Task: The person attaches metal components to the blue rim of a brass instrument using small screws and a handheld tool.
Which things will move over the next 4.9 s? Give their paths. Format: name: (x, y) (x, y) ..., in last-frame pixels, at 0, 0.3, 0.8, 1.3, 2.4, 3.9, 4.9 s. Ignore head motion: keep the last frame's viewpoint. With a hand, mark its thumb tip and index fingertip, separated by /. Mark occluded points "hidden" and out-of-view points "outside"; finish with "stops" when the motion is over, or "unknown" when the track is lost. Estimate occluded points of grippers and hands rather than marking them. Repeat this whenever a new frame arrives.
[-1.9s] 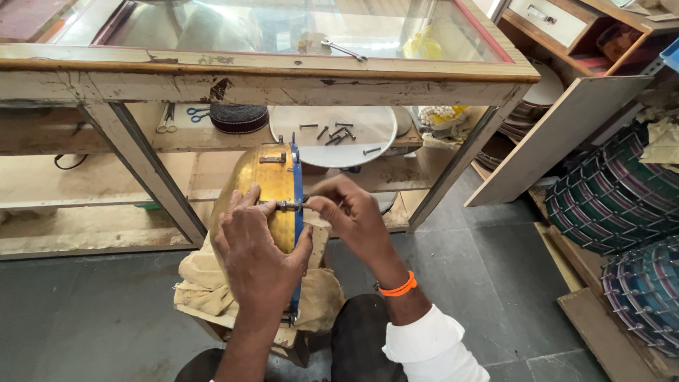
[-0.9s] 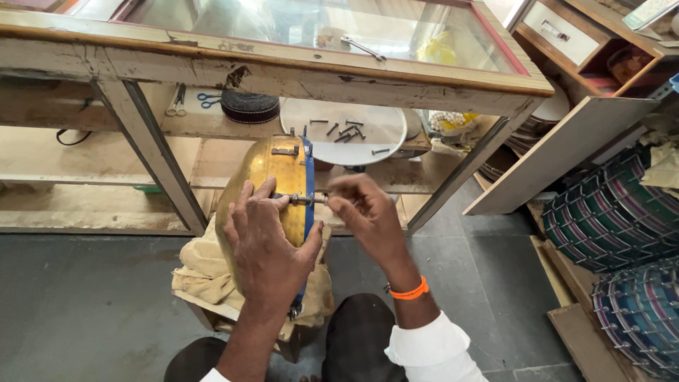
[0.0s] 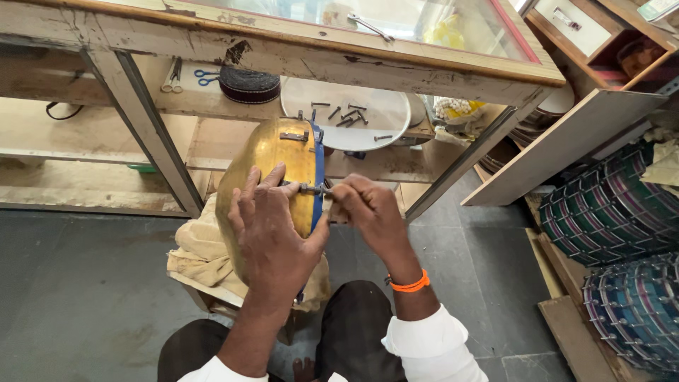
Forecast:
brass bowl drum with blue rim: (273, 199) (273, 202) (264, 202) (261, 209) (259, 209) (264, 205) (268, 194)
metal bolt: (318, 190) (324, 193) (322, 191) (324, 194) (323, 196) (325, 189) (395, 153)
right hand: (334, 193)/(334, 187) (336, 202)/(341, 183) (343, 195)/(342, 187) (349, 191)/(346, 190) (345, 193)/(335, 202) (339, 194)/(338, 197) (402, 157)/(402, 158)

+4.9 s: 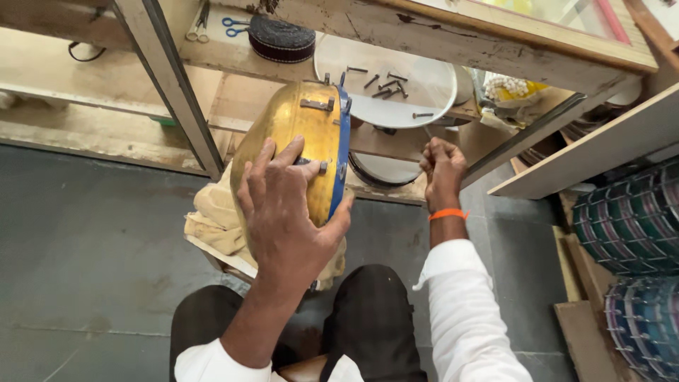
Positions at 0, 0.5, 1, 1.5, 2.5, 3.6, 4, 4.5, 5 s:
brass bowl drum with blue rim: (291, 172) (300, 156) (313, 160) (303, 196) (302, 193) (371, 145) (428, 213) (511, 215) (509, 229)
beige cloth: (225, 223) (225, 223) (225, 223) (225, 223) (225, 223) (248, 257) (258, 238) (281, 212) (313, 174)
left hand: (346, 199)/(317, 169) (346, 197)/(317, 161) (353, 193)/(322, 167) (337, 194)/(295, 152) (353, 176)/(316, 147) (207, 262)/(194, 250) (251, 229)/(241, 216) unknown
right hand: (435, 139)/(435, 141) (399, 134)/(399, 132) (439, 157)/(418, 162) (443, 282)/(411, 316) (430, 197)/(399, 183) (511, 213)/(498, 200) (547, 266)/(528, 246) (609, 283)/(592, 261) (611, 290)/(594, 272)

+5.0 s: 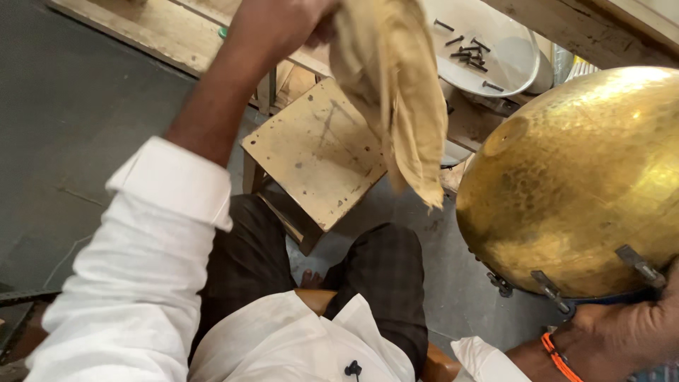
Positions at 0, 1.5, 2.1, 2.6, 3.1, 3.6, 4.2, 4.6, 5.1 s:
brass bowl drum with blue rim: (584, 186) (331, 88) (346, 80) (362, 75) (358, 77) (355, 83) stops
beige cloth: (395, 90) (271, 129) stops
metal bolt: hidden (374, 62) (374, 62) (442, 54) (429, 37) (430, 43) (440, 47) (438, 54) (442, 53)
left hand: (313, 15)/(312, 35) (334, 87)/(334, 44) (404, 96)/outside (424, 100)/(416, 19) (413, 92)/(394, 15) (417, 93)/(398, 9) (422, 101)/(404, 20) stops
right hand: outside/(665, 243) (404, 24)/(379, 22) (437, 18)/(412, 15) (460, 65)/(449, 69) (444, 50)/(442, 53) (441, 54)/(442, 59) (445, 66)/(447, 64) (443, 73)/(447, 70) (448, 76)/(456, 68)

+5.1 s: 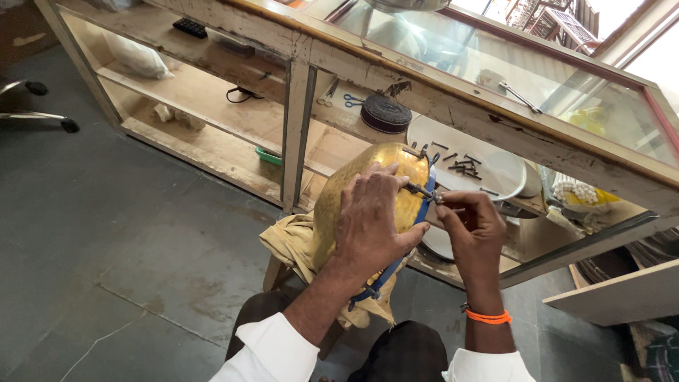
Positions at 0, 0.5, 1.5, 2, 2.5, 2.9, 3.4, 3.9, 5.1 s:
right hand: (440, 206)/(445, 199) (444, 202)/(443, 202) (432, 207)/(436, 199) (443, 207)/(453, 196) (437, 204)/(434, 204) (436, 203)/(428, 207) (431, 206)/(432, 203) stops

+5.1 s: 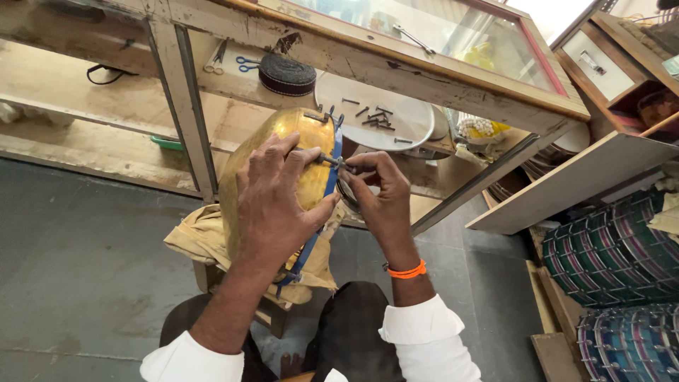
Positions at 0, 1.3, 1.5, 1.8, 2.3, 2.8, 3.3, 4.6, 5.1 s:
brass bowl drum with blue rim: (280, 191) (279, 192) (279, 190) (281, 191) (279, 191) (268, 186) (267, 177) (272, 189) (283, 181)
metal bolt: (339, 163) (341, 164) (340, 162) (342, 164) (342, 163) (366, 162) hidden hidden hidden
metal bolt: hidden hidden hidden hidden hidden hidden hidden (311, 201) (329, 184)
left hand: (332, 199)/(315, 151) (332, 200)/(316, 151) (332, 199)/(317, 150) (334, 201)/(319, 151) (334, 200)/(317, 151) (319, 191)/(297, 144) (314, 191)/(290, 146) (283, 151)/(297, 133) (313, 138)/(320, 115)
right hand: (345, 171)/(350, 164) (349, 171)/(356, 162) (356, 166)/(349, 170) (360, 170)/(363, 159) (358, 165)/(353, 168) (379, 164)/(381, 159) (408, 157)/(412, 149) (319, 208)/(321, 202) (341, 180)/(341, 181)

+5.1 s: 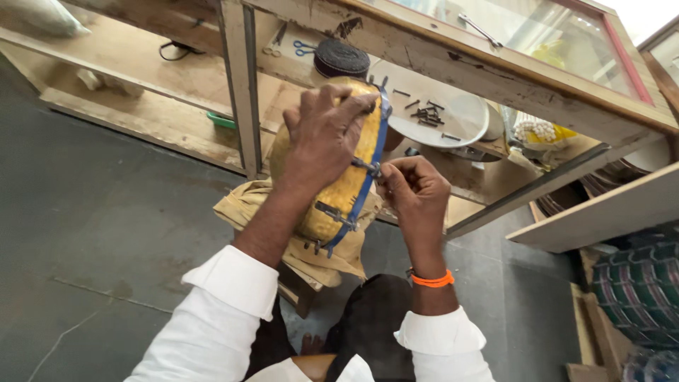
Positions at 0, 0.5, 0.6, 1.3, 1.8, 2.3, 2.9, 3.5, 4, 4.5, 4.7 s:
brass bowl drum with blue rim: (329, 161) (332, 170) (330, 170) (325, 170) (330, 169) (340, 161) (341, 162) (329, 169) (320, 173) stops
metal bolt: (373, 170) (363, 183) (365, 183) (366, 180) (371, 177) (378, 171) (376, 170) (371, 180) (360, 187) stops
left hand: (363, 122)/(373, 100) (380, 133)/(373, 116) (378, 132)/(373, 115) (373, 114)/(369, 110) (371, 112)/(369, 110) (351, 173)/(356, 152) (354, 153)/(347, 144) (396, 137)/(379, 100) (394, 132)/(369, 101) (390, 127)/(366, 101) (389, 125)/(362, 102)
right hand: (386, 167)/(386, 168) (376, 183)/(373, 191) (375, 186)/(373, 189) (378, 188)/(384, 180) (379, 183)/(382, 179) (388, 177)/(389, 174) (384, 176)/(385, 171) (384, 184)/(382, 188) (374, 188)/(370, 192) (368, 194)/(370, 189) (375, 195)/(379, 183)

